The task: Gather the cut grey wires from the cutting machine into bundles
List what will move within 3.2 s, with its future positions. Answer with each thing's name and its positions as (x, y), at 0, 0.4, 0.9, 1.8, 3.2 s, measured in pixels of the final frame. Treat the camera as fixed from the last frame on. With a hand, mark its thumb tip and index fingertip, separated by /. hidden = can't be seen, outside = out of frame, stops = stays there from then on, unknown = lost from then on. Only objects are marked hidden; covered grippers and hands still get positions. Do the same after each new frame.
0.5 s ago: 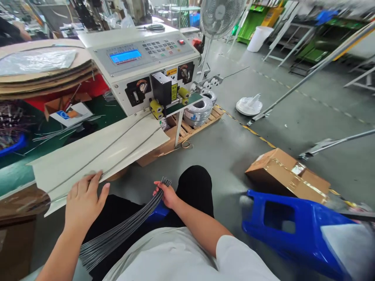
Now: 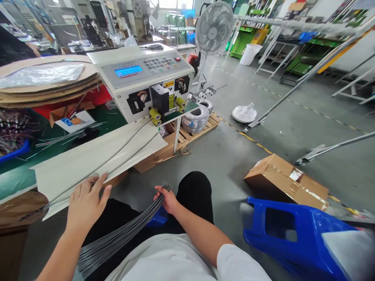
bundle of cut grey wires: (124, 233) (126, 233) (125, 233) (131, 227) outside
pair of cut grey wires: (107, 172) (104, 171) (104, 172) (106, 252) hidden
left hand: (109, 187)/(105, 174) (110, 186)/(107, 173) (111, 185)/(109, 173) (124, 247)/(127, 238) (126, 248)/(138, 216)
right hand: (159, 188)/(156, 188) (160, 189)/(157, 188) (160, 189)/(157, 188) (161, 191)/(157, 189) (144, 250)/(148, 257)

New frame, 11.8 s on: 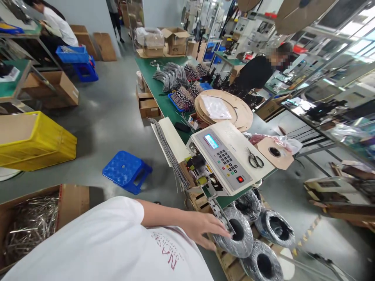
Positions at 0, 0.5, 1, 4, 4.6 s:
single length of grey wire: (223, 217) (173, 200) (204, 180) (221, 279) outside
left hand: (215, 257)/(235, 243) (144, 202)/(150, 207) (129, 160)/(133, 162) (162, 168)/(163, 172) outside

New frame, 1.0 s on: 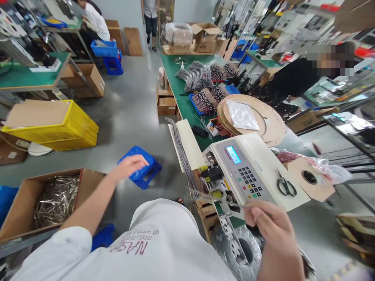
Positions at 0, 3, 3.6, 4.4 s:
single length of grey wire: (226, 203) outside outside hidden
left hand: (146, 164)/(149, 165) (175, 172)/(175, 177) outside outside/(235, 277)
right hand: (249, 207)/(238, 210) outside outside outside

